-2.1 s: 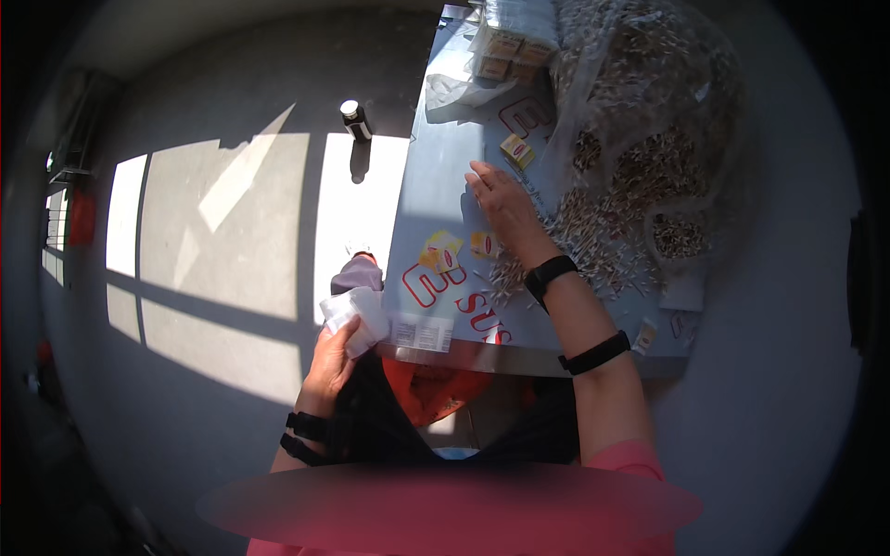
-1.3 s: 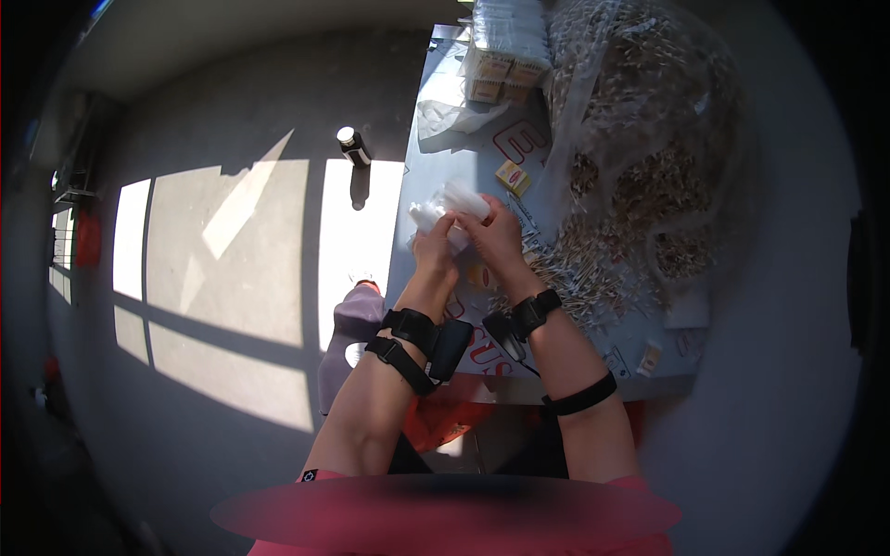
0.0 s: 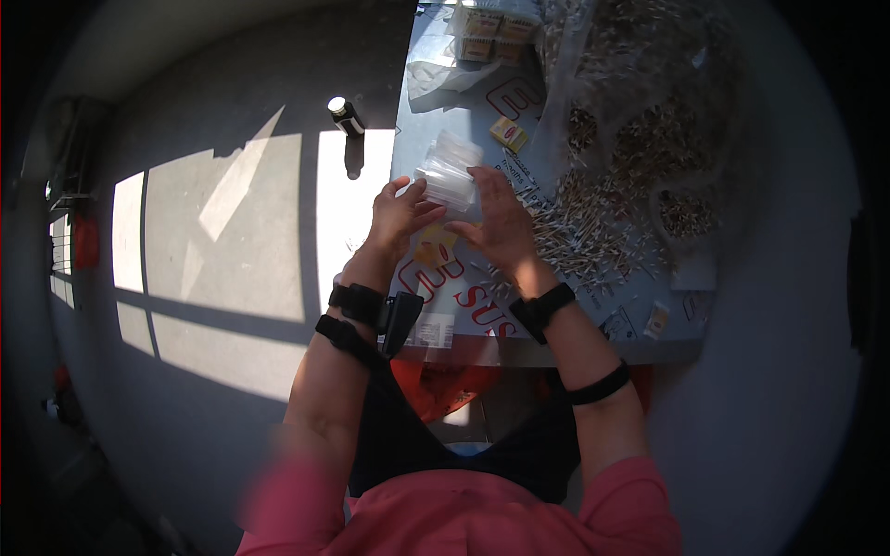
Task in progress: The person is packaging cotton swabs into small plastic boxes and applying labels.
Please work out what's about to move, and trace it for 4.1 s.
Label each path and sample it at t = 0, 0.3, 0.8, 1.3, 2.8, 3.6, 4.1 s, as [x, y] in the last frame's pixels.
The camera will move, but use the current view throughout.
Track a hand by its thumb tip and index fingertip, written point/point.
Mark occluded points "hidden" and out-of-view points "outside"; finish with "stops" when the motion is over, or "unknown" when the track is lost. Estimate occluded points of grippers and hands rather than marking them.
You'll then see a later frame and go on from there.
small bundle of clear plastic bags: hidden hidden hidden [445, 218] [466, 408] [494, 385] [490, 222]
left hand: [421, 178]/[412, 178] [419, 168]/[413, 164] [423, 209]/[392, 183] [419, 212]/[405, 192] [433, 428]/[432, 411] [389, 312]/[392, 300] [438, 180]/[441, 168]
right hand: [461, 205]/[473, 176] [477, 163]/[485, 161] [495, 179]/[505, 171] [465, 233]/[477, 213] [505, 390]/[504, 360] [515, 397]/[506, 387] [510, 229]/[508, 223]

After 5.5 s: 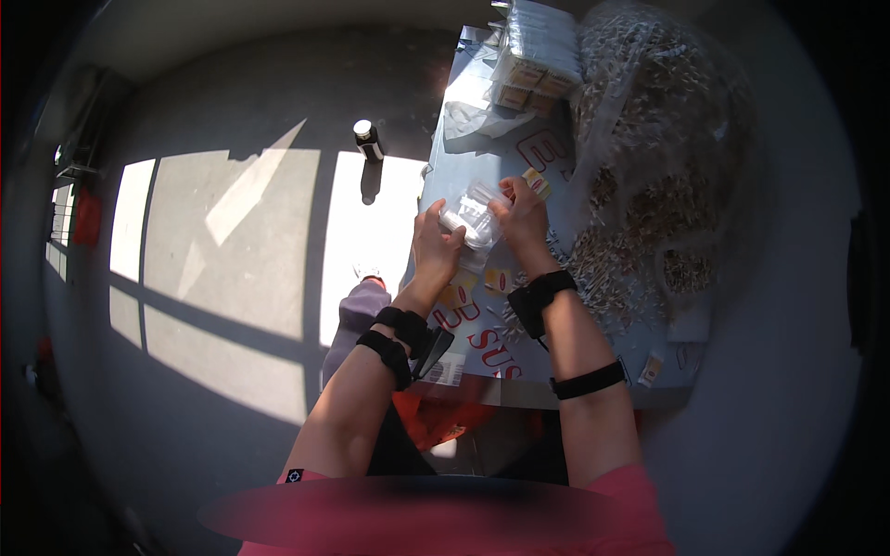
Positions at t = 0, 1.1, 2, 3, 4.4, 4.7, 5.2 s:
loose stack of clear plastic bags: [469, 222] [474, 215] [473, 214] [476, 213] [476, 252] stops
small bundle of clear plastic bags: [488, 196] [525, 204] [542, 242] [564, 279] [489, 446] [469, 448] [453, 458]
left hand: [463, 227]/[439, 200] [455, 209]/[447, 201] [480, 243]/[473, 232] [481, 200]/[470, 210] [478, 454]/[486, 436] [475, 455]/[479, 438] [466, 460]/[480, 444]
right hand: [492, 202]/[499, 194] [540, 204]/[546, 195] [558, 247]/[550, 248] [580, 290]/[568, 290] [505, 449]/[501, 432] [482, 457]/[479, 440] [466, 479]/[474, 467]

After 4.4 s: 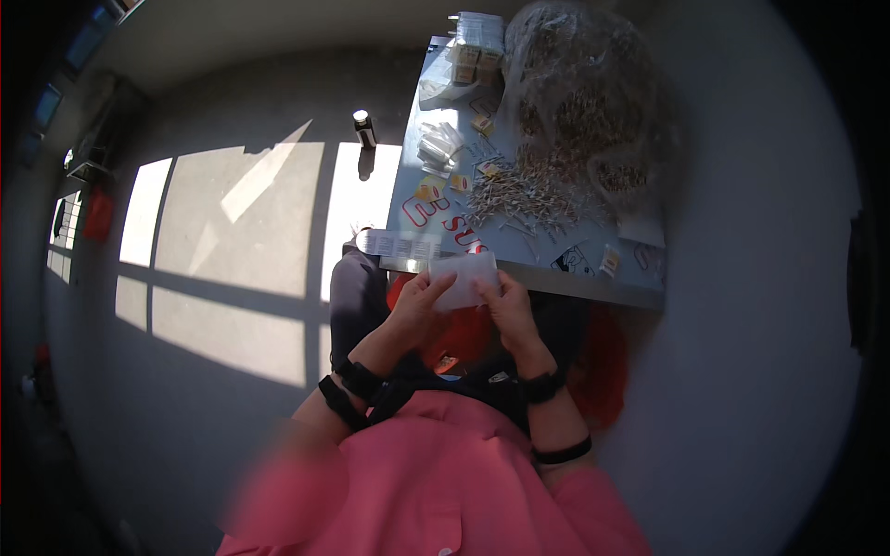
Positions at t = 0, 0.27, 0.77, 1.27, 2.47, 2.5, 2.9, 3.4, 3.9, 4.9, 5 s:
small bundle of clear plastic bags: [463, 279] [448, 294] [433, 285] [426, 310] [430, 322] [429, 323] [437, 345] [435, 402] [428, 365] [361, 270] [368, 270]
left hand: [452, 276]/[459, 270] [453, 296]/[456, 290] [443, 284]/[455, 280] [439, 336]/[430, 286] [427, 340]/[435, 309] [427, 341]/[436, 308] [421, 359]/[447, 315] [421, 407]/[443, 385] [420, 376]/[429, 356] [348, 290]/[375, 262] [353, 288]/[374, 255]
right hand: [476, 279]/[473, 274] [459, 295]/[456, 290] [445, 307]/[450, 287] [421, 326]/[426, 299] [424, 345]/[428, 267] [426, 347]/[427, 268] [429, 367]/[415, 303] [458, 415]/[451, 405] [467, 317]/[440, 317] [412, 324]/[404, 332] [418, 314]/[416, 321]

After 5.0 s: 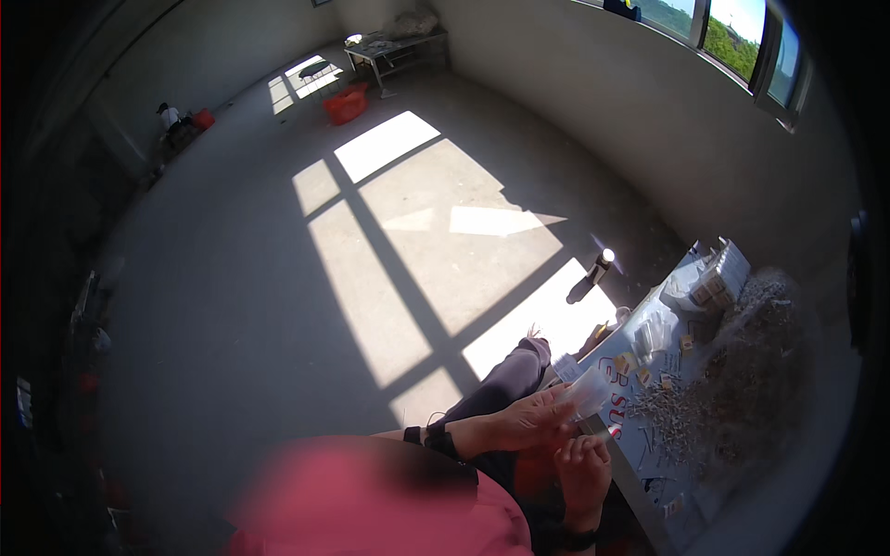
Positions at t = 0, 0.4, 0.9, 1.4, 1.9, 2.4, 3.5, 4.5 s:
small bundle of clear plastic bags: [585, 393] [539, 361] [533, 389] [545, 416] [555, 441] [557, 446] [559, 445] [564, 455]
left hand: [572, 397]/[592, 386] [517, 385]/[544, 354] [519, 406]/[525, 375] [528, 429]/[542, 426] [538, 457]/[561, 425] [545, 459]/[567, 419] [552, 458]/[563, 429] [549, 452]/[556, 439]
right hand: [589, 447]/[584, 449] [560, 414]/[569, 371] [566, 413]/[548, 389] [534, 421]/[533, 412] [544, 437]/[552, 425] [558, 445]/[565, 436] [576, 453]/[584, 447] [582, 464]/[591, 458]

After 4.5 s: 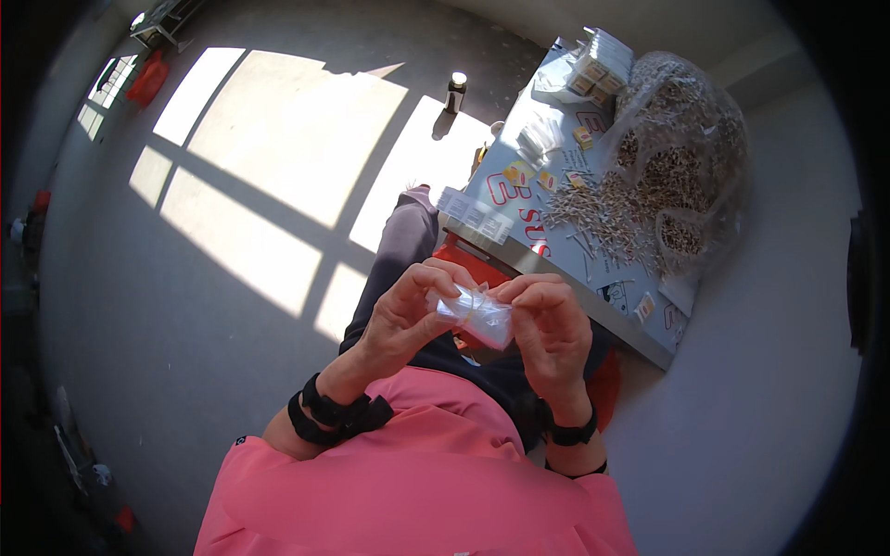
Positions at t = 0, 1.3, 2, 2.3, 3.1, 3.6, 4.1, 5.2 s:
small bundle of clear plastic bags: [474, 314] [573, 159] [557, 118] stops
cotton swab pack with yellow label: [644, 307] [644, 307] [644, 307] [644, 307] [642, 308] [646, 295] [639, 384] [608, 375]
left hand: [454, 317]/[455, 296] [418, 258]/[421, 247] [409, 249]/[414, 242] [417, 250]/[422, 245] [394, 273]/[399, 263] [488, 301]/[495, 292] [648, 402]/[662, 341] [590, 380]/[616, 352]
right hand: [507, 315]/[515, 304] [578, 164]/[579, 161] [568, 136]/[570, 131] [548, 221]/[544, 215] [638, 308]/[642, 318] [638, 297]/[632, 286] [607, 387]/[620, 344] [571, 370]/[584, 343]

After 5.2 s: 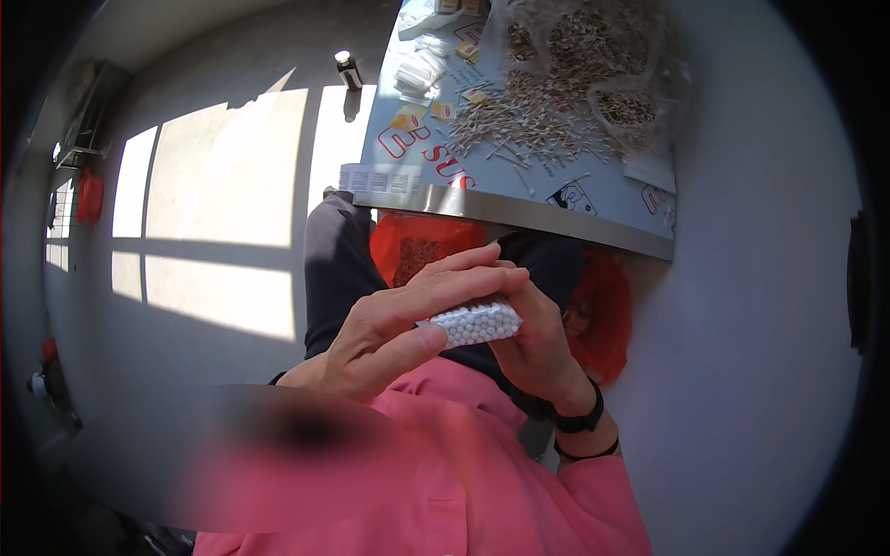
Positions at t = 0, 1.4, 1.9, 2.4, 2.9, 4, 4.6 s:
cotton swab pack with yellow label: [473, 322] [444, 275] [453, 280] [463, 277] [479, 251] [499, 172] [496, 195]
left hand: [447, 335]/[502, 280] [390, 257]/[419, 252] [408, 254]/[434, 259] [460, 292]/[450, 259] [468, 269]/[472, 237] [479, 186]/[478, 179] [488, 216]/[496, 193]
right hand: [484, 315]/[474, 280] [488, 274]/[491, 273] [503, 273]/[497, 267] [506, 269]/[505, 263] [485, 264]/[496, 255] [510, 185]/[517, 175] [513, 160]/[527, 141]

